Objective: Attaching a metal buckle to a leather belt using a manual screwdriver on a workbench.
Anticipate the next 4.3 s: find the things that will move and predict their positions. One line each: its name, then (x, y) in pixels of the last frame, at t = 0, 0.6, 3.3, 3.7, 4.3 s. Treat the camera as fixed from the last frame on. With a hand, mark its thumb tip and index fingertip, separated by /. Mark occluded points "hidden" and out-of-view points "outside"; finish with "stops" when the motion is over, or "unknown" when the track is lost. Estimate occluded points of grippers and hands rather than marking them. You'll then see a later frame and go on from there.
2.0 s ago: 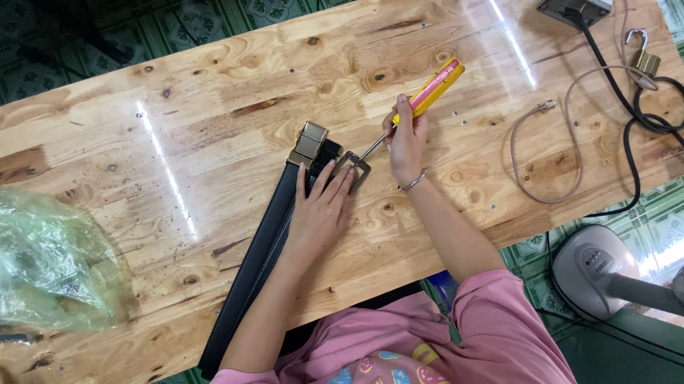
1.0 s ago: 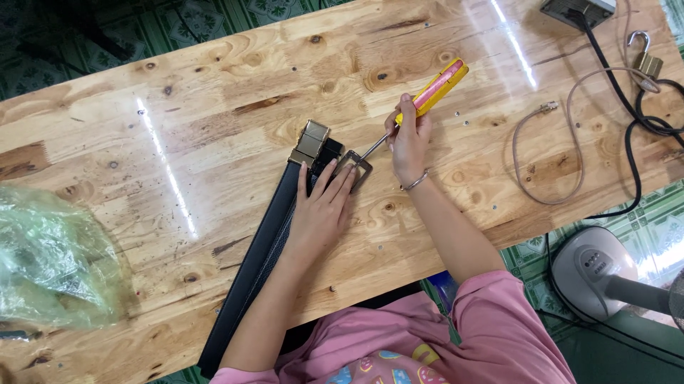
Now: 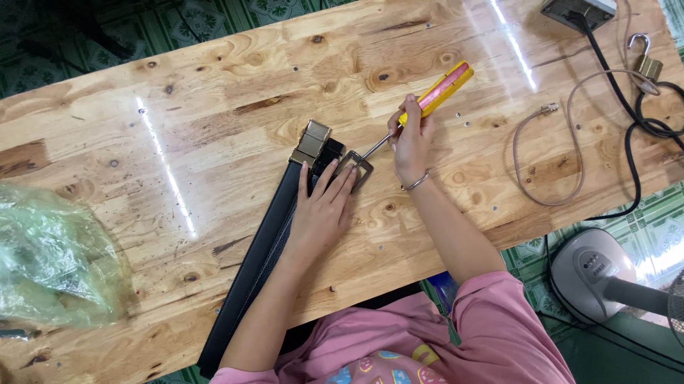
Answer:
right hand: (411, 98)/(405, 109) (414, 95)/(406, 111) (415, 102)/(414, 100) (413, 95)/(411, 97) (403, 92)/(403, 94)

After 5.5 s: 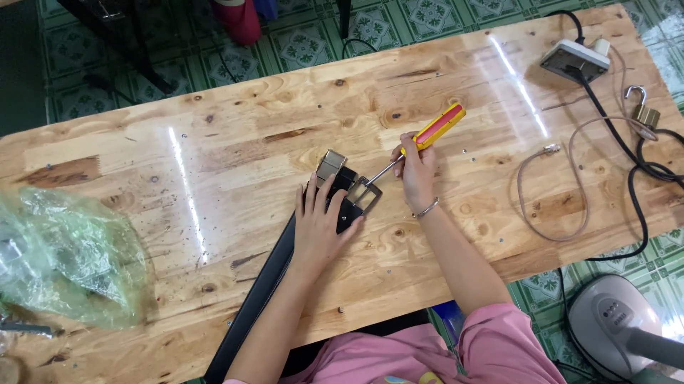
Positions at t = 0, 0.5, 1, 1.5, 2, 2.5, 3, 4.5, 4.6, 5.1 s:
yellow and red screwdriver: (423, 140) (427, 143) (409, 166) (404, 173) (424, 176) (409, 169) (413, 161) (440, 165) (431, 165) (422, 168)
left hand: (361, 215)/(345, 193) (363, 216)/(352, 197) (363, 217)/(361, 201) (363, 219)/(365, 201) (361, 219)/(364, 200) (362, 220)/(365, 200) (332, 206)/(322, 178) (347, 218)/(359, 202) stops
right hand: (403, 136)/(405, 137) (407, 138)/(407, 135) (387, 159)/(391, 152) (380, 163)/(385, 158) (402, 162)/(408, 156) (388, 162)/(387, 160) (395, 157)/(398, 147) (420, 150)/(418, 148) (413, 154)/(411, 153) (401, 158)/(402, 157)

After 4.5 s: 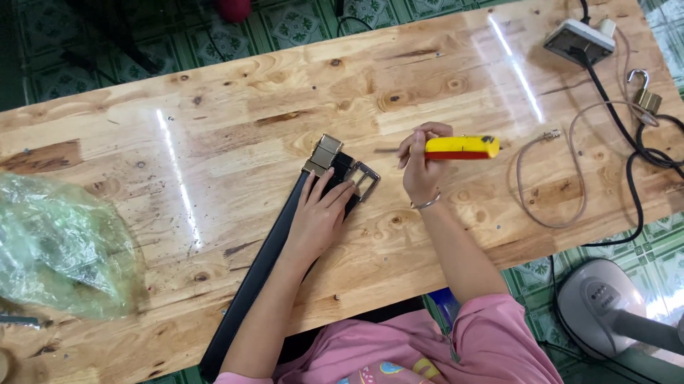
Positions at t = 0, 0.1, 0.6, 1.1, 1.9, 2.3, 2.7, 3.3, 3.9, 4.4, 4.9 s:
yellow and red screwdriver: (440, 148) (431, 148) (422, 151) (423, 148) (437, 134) (436, 132) (434, 131) (437, 129) (430, 130) (427, 128) (422, 130)
left hand: (344, 204)/(356, 186) (344, 203)/(357, 186) (343, 204)/(356, 185) (344, 205)/(356, 186) (367, 213)/(358, 188) (368, 211)/(365, 191) (369, 213)/(366, 191) (372, 215)/(370, 184) (294, 187)/(290, 168) (308, 187)/(315, 179) (361, 207)/(359, 199)
right hand: (419, 133)/(418, 130) (413, 137)/(410, 136) (400, 140)/(401, 139) (400, 139)/(399, 141) (421, 121)/(418, 124) (421, 119)/(420, 123) (421, 118)/(419, 124) (420, 118)/(418, 125) (416, 122)/(414, 123) (402, 128)/(409, 121) (397, 125)/(405, 122)

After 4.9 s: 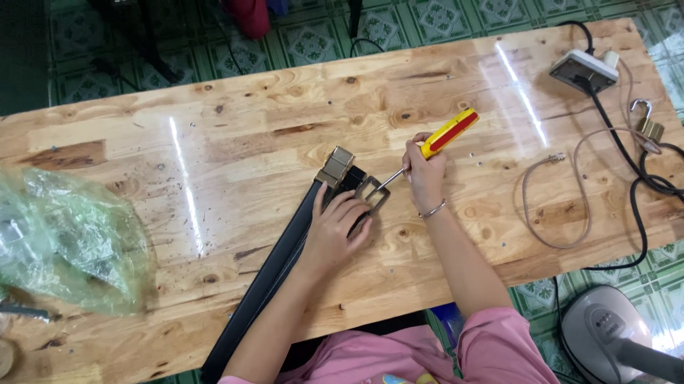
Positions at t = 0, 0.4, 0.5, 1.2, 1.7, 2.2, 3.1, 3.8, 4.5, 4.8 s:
yellow and red screwdriver: (432, 145) (433, 143) (432, 143) (429, 142) (429, 147) (404, 178) (390, 201) (378, 209) (424, 173) (421, 176)
left hand: (370, 215)/(370, 207) (369, 215)/(370, 202) (368, 215)/(371, 202) (369, 214)/(374, 196) stops
right hand: (408, 139)/(416, 136) (408, 138)/(417, 136) (408, 138)/(417, 135) (406, 141)/(411, 135) (405, 146)/(408, 139) (383, 167)/(386, 170) (369, 184)/(371, 178) (363, 195)/(363, 183) (405, 162)/(411, 156) (399, 163)/(395, 178)

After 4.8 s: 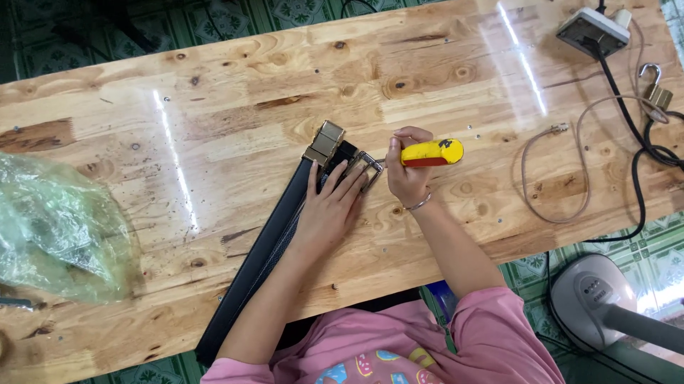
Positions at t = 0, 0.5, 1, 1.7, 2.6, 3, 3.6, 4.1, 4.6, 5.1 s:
yellow and red screwdriver: (416, 155) (416, 156) (427, 144) (438, 127) (420, 144) (393, 168) (399, 160) (404, 155) (414, 145) (422, 149)
left hand: (360, 197)/(367, 175) (360, 198)/(367, 175) (360, 198)/(366, 175) (359, 199)/(366, 175) (362, 198)/(369, 176) (362, 200)/(371, 175) (361, 198)/(358, 182) (355, 198)/(354, 186) stops
right hand: (393, 140)/(389, 156) (393, 141)/(391, 151) (406, 131)/(412, 124) (415, 119)/(419, 113) (399, 134)/(401, 127) (371, 154)/(373, 148) (374, 148)/(374, 147) (378, 142)/(380, 155) (392, 134)/(397, 130) (398, 135)/(405, 130)

